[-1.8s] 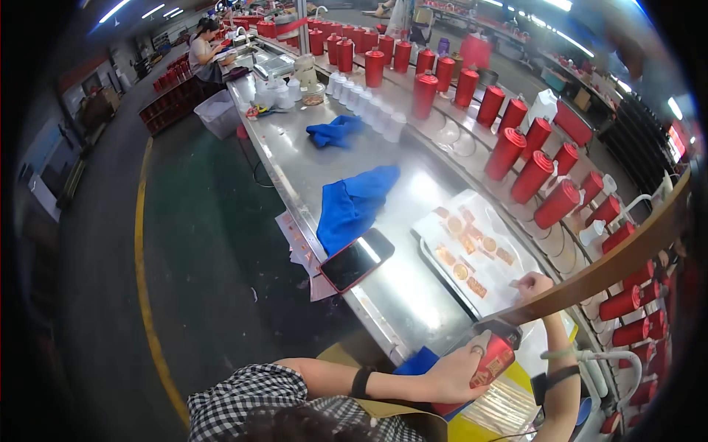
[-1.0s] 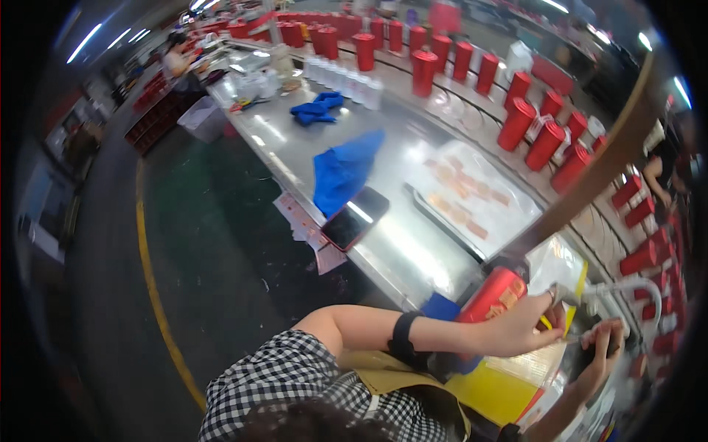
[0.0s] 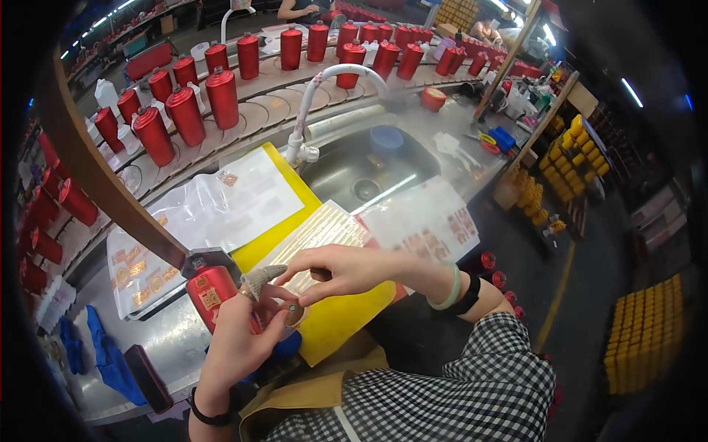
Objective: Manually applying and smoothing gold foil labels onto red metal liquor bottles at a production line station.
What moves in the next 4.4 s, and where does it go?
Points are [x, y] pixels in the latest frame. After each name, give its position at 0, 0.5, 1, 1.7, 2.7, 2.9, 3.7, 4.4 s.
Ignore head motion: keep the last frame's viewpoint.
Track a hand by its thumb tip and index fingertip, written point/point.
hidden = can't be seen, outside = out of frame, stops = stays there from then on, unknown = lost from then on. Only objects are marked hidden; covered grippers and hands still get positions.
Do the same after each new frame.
red liquor bottle with gold characters: [219, 301] [232, 314] [231, 316] stops
gold foil label with round emblem: [293, 313] [327, 176] [355, 185] [228, 291] [233, 345] [232, 344] [234, 343] [212, 326]
left hand: [284, 312]/[283, 286] [248, 309]/[223, 258] [232, 311]/[213, 262] [229, 285]/[230, 256] [228, 348]/[208, 318] [224, 347]/[209, 319] [224, 343]/[210, 320] [200, 333]/[187, 308]
right hand: [299, 300]/[292, 291] [332, 171]/[337, 171] [349, 176]/[357, 171] [262, 258]/[272, 254] [266, 324]/[273, 319] [266, 324]/[273, 320] [265, 322]/[272, 322] [252, 306]/[254, 304]

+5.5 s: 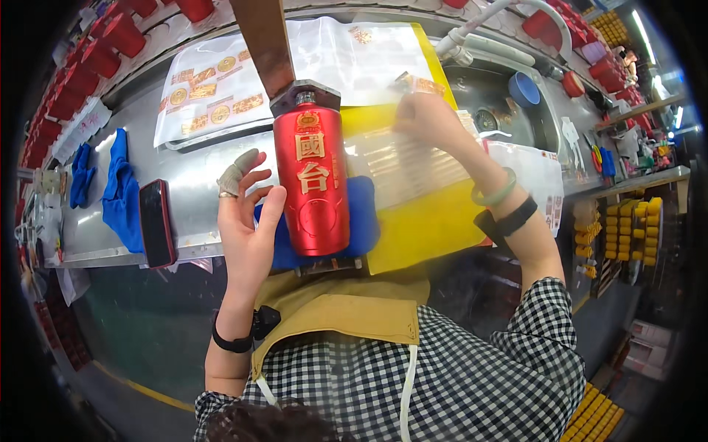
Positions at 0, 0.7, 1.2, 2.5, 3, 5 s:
thin gold foil strip: hidden hidden hidden [329, 247] [341, 245] [349, 244]
left hand: [274, 191]/[256, 153] [330, 269]/[271, 192] [325, 237]/[273, 185] [309, 260]/[285, 229] [315, 249]/[314, 239] [329, 256]/[338, 241]
right hand: [396, 129]/[403, 118] [404, 110]/[408, 110] [381, 225]/[386, 220] [349, 243]/[353, 241] [355, 242]/[359, 241] unknown

